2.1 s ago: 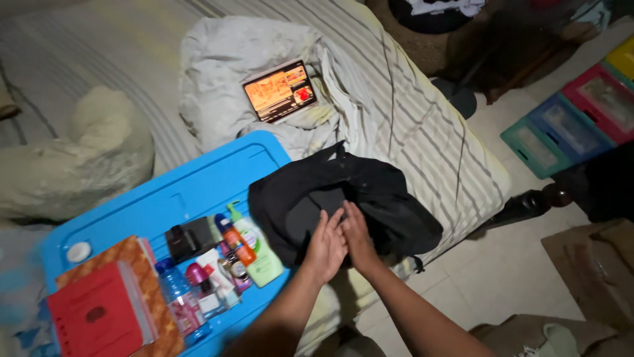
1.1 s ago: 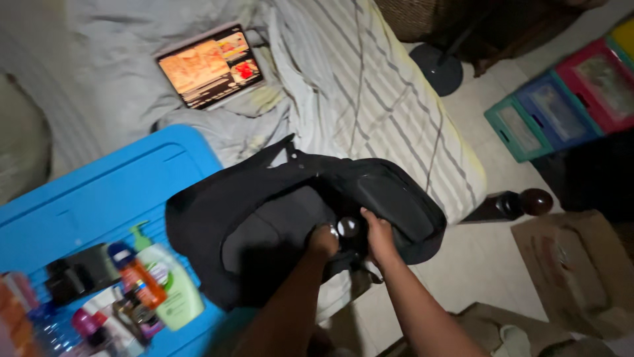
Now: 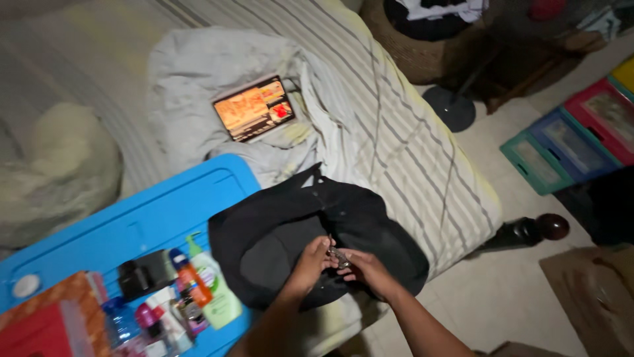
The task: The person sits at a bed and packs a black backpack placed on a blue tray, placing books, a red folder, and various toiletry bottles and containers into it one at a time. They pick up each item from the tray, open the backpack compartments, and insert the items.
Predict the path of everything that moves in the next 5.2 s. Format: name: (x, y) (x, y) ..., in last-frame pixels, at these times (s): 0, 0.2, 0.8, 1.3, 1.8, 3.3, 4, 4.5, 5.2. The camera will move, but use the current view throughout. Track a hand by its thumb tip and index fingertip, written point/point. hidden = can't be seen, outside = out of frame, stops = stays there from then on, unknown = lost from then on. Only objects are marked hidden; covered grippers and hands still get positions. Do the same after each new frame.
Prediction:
metal wristwatch: (338, 257) (311, 264) (238, 315) outside outside outside hidden hidden hidden
left hand: (325, 240)/(334, 244) (289, 246)/(302, 251) (228, 329)/(227, 302) outside/(177, 346) outside/(131, 355) outside outside/(113, 341) (157, 317)/(184, 281) (312, 257)/(316, 241)
right hand: (349, 254)/(336, 252) (323, 276)/(317, 262) (237, 321)/(236, 320) outside/(164, 356) outside outside (133, 346)/(129, 339) (147, 349)/(164, 302) (323, 257)/(315, 256)

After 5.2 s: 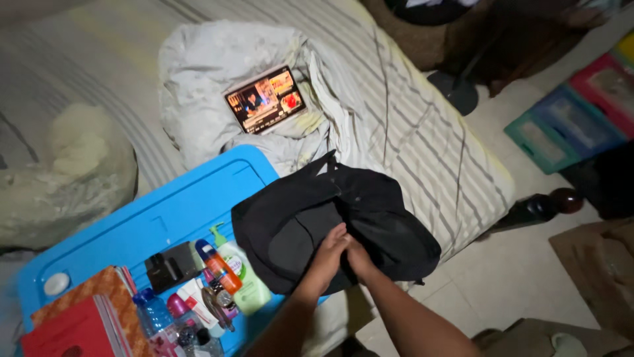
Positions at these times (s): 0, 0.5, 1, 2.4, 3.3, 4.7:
black backpack: (335, 226) (354, 221) (358, 220) (335, 225) stops
small white jar: hidden (388, 227) (385, 225) (302, 261) (188, 349) outside
left hand: (345, 237)/(345, 222) (375, 231)/(366, 221) (390, 225)/(380, 225) (286, 257)/(298, 254) outside outside
right hand: (348, 239)/(339, 239) (401, 193)/(401, 201) (415, 185)/(426, 177) (328, 251)/(315, 248) outside outside

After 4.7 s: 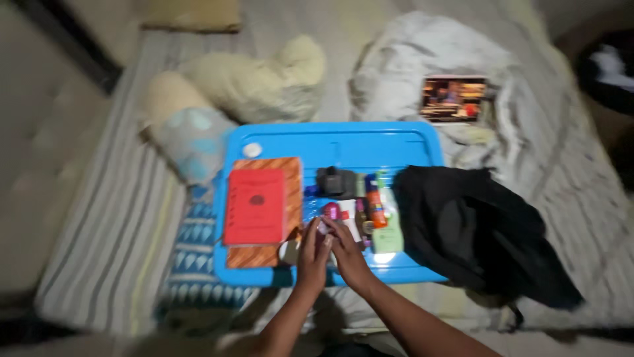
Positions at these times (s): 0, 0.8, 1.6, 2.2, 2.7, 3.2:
black backpack: (478, 233) (478, 233) (502, 241) (513, 242) (528, 237) (523, 231)
small bottle with pink cap: (517, 250) (517, 250) (517, 250) (526, 254) (535, 257) (551, 250)
left hand: (329, 240)/(318, 219) (504, 226)/(500, 225) (502, 261)/(499, 255) (551, 249)/(553, 229) (560, 243)/(550, 237) (564, 238)/(556, 225)
right hand: (328, 237)/(324, 218) (519, 241)/(510, 230) (598, 225)/(585, 229) (619, 232)/(615, 230) (612, 239)/(603, 236) (593, 254)/(576, 240)

